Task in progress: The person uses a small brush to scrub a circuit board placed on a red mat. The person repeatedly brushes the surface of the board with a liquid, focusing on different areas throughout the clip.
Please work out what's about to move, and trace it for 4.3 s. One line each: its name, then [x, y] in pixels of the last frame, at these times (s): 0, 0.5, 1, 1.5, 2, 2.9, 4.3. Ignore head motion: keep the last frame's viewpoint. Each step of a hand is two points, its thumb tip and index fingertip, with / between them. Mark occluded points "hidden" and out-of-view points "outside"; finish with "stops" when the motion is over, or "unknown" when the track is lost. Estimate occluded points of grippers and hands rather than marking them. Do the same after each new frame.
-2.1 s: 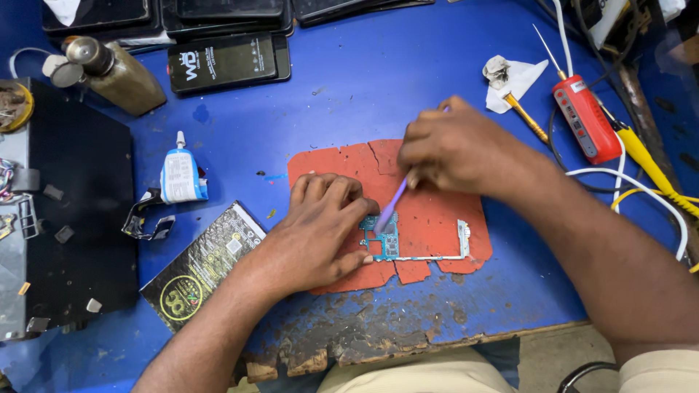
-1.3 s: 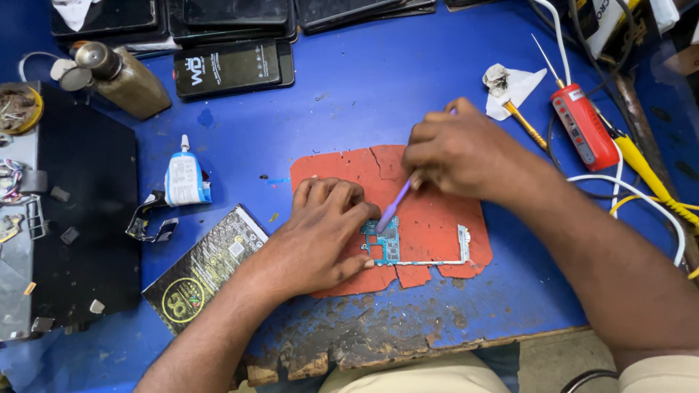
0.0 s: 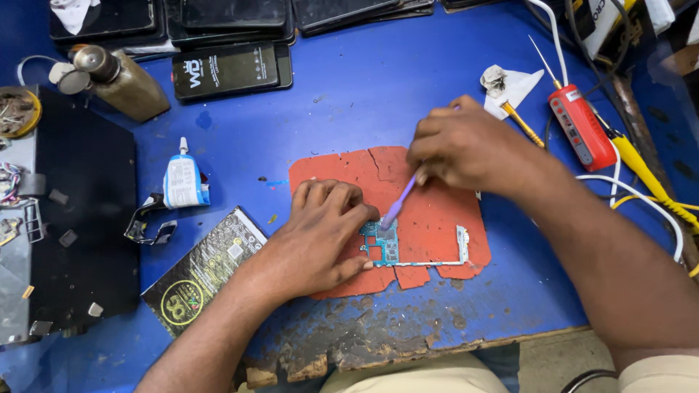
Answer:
purple toothbrush: [415, 178] [404, 196] [410, 191] [415, 181] [403, 207] [419, 183] [408, 202]
right hand: [415, 187]/[414, 176] [414, 194]/[412, 188] [415, 195]/[413, 186] [414, 193]/[414, 182] [413, 202]/[417, 192] [420, 193]/[419, 183] [416, 205]/[414, 195]

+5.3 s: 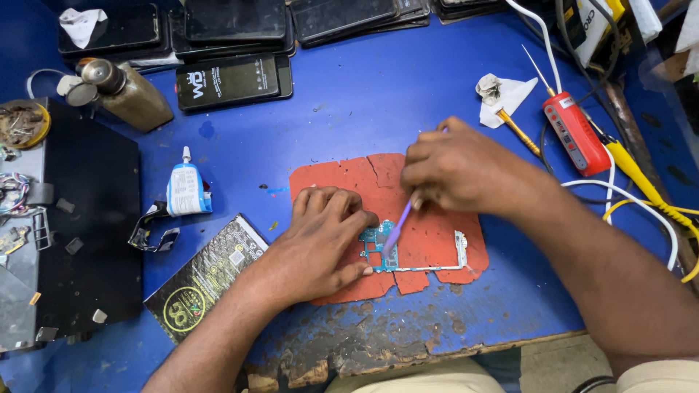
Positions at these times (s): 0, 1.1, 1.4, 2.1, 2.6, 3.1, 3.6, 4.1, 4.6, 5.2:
purple toothbrush: [412, 200] [412, 200] [418, 191] [420, 188] [407, 209] [404, 212] [419, 190] [419, 178] [424, 182] [412, 197]
right hand: [419, 203]/[416, 196] [414, 205]/[412, 198] [416, 209]/[416, 197] [417, 202]/[415, 191] [413, 211]/[414, 201] [412, 213]/[408, 205] [419, 202]/[417, 191] [423, 188]/[423, 169] [426, 195]/[425, 178] [414, 210]/[417, 193]

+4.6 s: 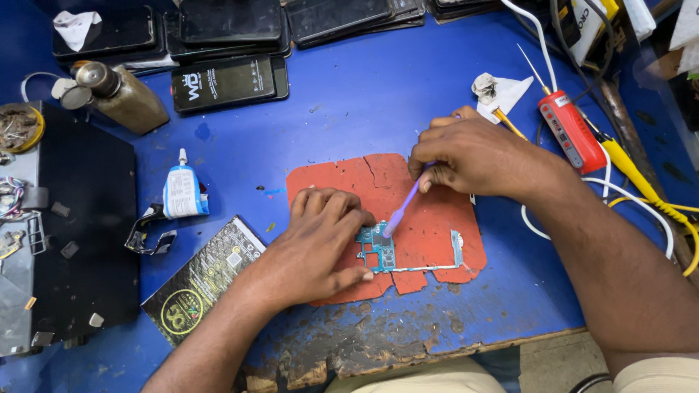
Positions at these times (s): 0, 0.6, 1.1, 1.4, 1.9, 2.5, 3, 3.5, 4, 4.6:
purple toothbrush: [421, 180] [409, 195] [406, 191] [405, 193] [406, 190] [400, 201] [392, 206] [398, 194] [395, 199] [407, 189]
right hand: [423, 194]/[422, 177] [411, 209]/[413, 192] [406, 204]/[409, 187] [408, 205]/[406, 191] [406, 207]/[407, 192] [410, 213]/[412, 195] [406, 215]/[411, 200] [402, 213]/[407, 198] [405, 211]/[411, 195] [407, 212]/[414, 196]

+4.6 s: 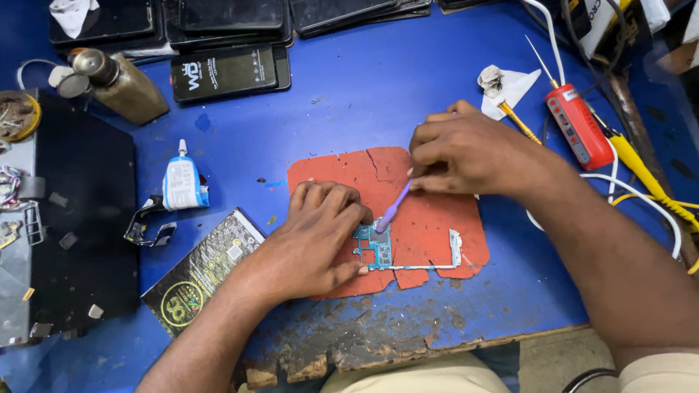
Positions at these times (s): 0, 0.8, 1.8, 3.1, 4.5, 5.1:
purple toothbrush: [411, 181] [406, 189] [407, 190] [396, 211] [405, 196] [402, 195]
right hand: [410, 204]/[417, 188] [403, 211]/[416, 191] [405, 215]/[417, 192] [406, 218]/[418, 195] [406, 213]/[418, 193] [405, 213]/[418, 192]

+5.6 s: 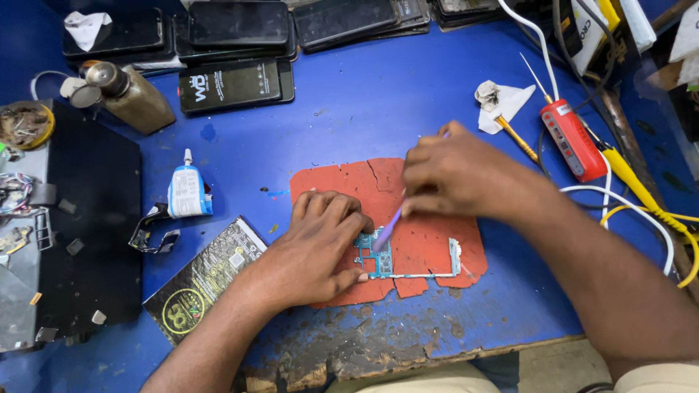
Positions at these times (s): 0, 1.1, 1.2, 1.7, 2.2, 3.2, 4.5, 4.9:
purple toothbrush: [405, 203] [400, 217] [400, 217] [413, 197] [399, 223] [405, 217] [399, 217] [395, 219]
right hand: [407, 221]/[417, 201] [408, 227]/[419, 205] [407, 228]/[417, 207] [410, 219]/[423, 197] [409, 229]/[418, 209] [422, 222]/[412, 212] [413, 225]/[406, 216] [410, 224]/[404, 218]

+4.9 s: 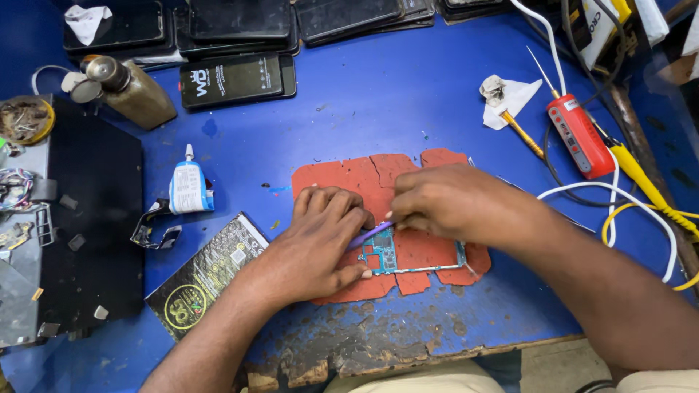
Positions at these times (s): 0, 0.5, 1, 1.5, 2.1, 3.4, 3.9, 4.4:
purple toothbrush: [398, 219] [411, 195] [418, 191] [404, 217] [416, 202] [402, 223] [416, 195] [410, 208]
right hand: [413, 224]/[407, 218] [422, 204]/[418, 190] [421, 196]/[413, 189] [419, 205]/[412, 207] [428, 210]/[421, 209] [417, 216]/[414, 211] [424, 199]/[417, 200] [420, 207]/[416, 202]

